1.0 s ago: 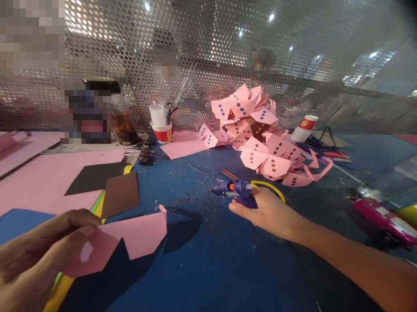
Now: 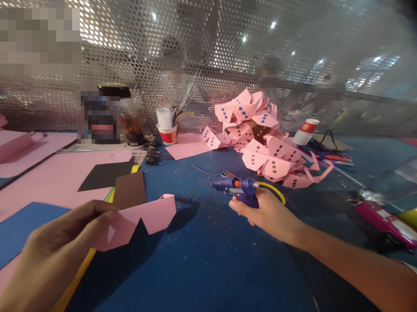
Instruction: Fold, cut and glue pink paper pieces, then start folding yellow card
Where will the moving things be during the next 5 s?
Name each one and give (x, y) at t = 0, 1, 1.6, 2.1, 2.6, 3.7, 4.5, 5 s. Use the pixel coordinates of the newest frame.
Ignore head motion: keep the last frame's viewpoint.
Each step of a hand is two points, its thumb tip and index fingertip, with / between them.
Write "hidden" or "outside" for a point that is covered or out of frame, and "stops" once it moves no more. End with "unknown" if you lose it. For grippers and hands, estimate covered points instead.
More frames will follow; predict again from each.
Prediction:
blue hot glue gun: (237, 186) (210, 241) (210, 241) (211, 241) (210, 242) (209, 243) (209, 243) (217, 234)
right hand: (231, 202)/(236, 207) (218, 259)/(221, 255) (220, 256)/(220, 254) (219, 257)/(223, 254) (217, 256)/(224, 255) (218, 255)/(230, 256) (220, 254)/(230, 255) (220, 253)/(234, 254)

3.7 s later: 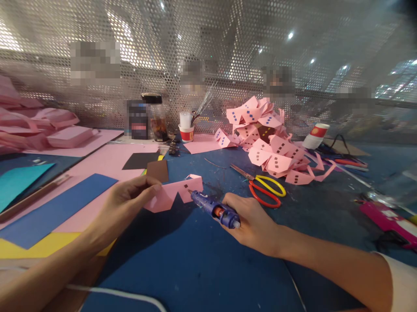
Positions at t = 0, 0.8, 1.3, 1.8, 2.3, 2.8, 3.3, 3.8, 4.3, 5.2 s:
notched pink paper piece: (175, 192) (174, 192) (173, 191) (167, 188) (163, 200) (165, 202) (166, 196) (169, 189) (172, 192) (171, 192)
blue hot glue gun: (214, 209) (215, 209) (221, 202) (238, 176) (234, 181) (231, 183) (233, 180) (223, 200) (215, 208) (217, 208)
left hand: (160, 187)/(158, 194) (160, 187)/(158, 193) (159, 185)/(156, 194) (152, 183)/(151, 190) (150, 189)/(149, 192) (149, 191)/(147, 192) (152, 190)/(151, 192) (154, 184)/(153, 192) (157, 186)/(155, 195) (158, 186)/(154, 196)
right hand: (221, 218)/(230, 219) (223, 218)/(230, 218) (222, 214)/(233, 216) (231, 189)/(237, 197) (229, 193)/(235, 199) (228, 194)/(231, 199) (229, 192)/(231, 197) (222, 212)/(233, 215) (221, 220)/(226, 218) (221, 220)/(225, 217)

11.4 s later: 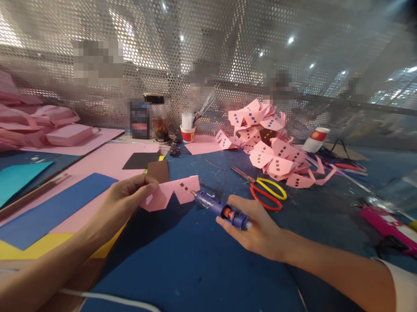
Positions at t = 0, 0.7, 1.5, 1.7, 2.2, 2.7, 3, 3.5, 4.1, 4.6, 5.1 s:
notched pink paper piece: (171, 192) (169, 201) (170, 205) (170, 205) (171, 201) (171, 193) (172, 196) stops
blue hot glue gun: (223, 210) (238, 185) (237, 192) (237, 192) (239, 188) (234, 214) (227, 231) (224, 235) stops
left hand: (157, 185)/(155, 195) (156, 189)/(152, 197) (160, 193)/(155, 200) (161, 193)/(155, 201) (160, 192)/(155, 199) (158, 185)/(155, 195) (160, 186)/(156, 196) stops
right hand: (224, 223)/(234, 222) (233, 197)/(237, 203) (234, 204)/(239, 208) (234, 204)/(238, 206) (235, 201)/(238, 206) (236, 226)/(240, 223) (232, 234)/(233, 229) (232, 234)/(231, 228) (232, 231)/(230, 227) (235, 230)/(230, 227) (231, 234)/(229, 228)

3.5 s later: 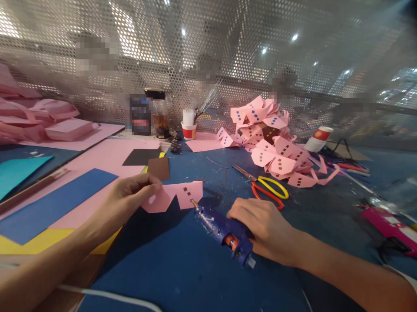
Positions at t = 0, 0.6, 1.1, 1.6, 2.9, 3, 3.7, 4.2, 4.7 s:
right hand: (234, 232)/(233, 227) (233, 230)/(231, 225) (236, 229)/(232, 226) (232, 232)/(230, 227) (240, 230)/(230, 225) stops

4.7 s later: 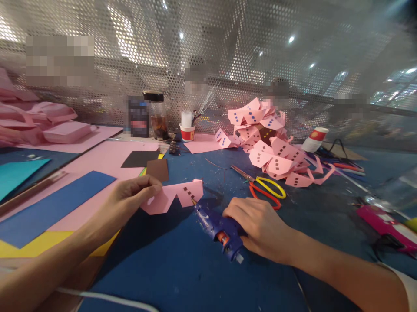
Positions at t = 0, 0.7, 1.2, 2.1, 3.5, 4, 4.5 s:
notched pink paper piece: (173, 195) (173, 195) (173, 195) (173, 195) (190, 176) (189, 182) (192, 185)
blue hot glue gun: (220, 231) (222, 226) (222, 227) (221, 225) (224, 208) (220, 217) (209, 213)
left hand: (160, 186)/(156, 197) (160, 186)/(157, 197) (161, 185)/(157, 197) (161, 185)/(157, 197) (176, 176)/(180, 176) (177, 186)/(175, 187) (179, 185)/(179, 191)
right hand: (236, 229)/(227, 223) (235, 226)/(229, 221) (232, 227)/(229, 222) (236, 225)/(228, 220) (229, 213)/(227, 212) (224, 220)/(224, 217) (222, 221)/(216, 216)

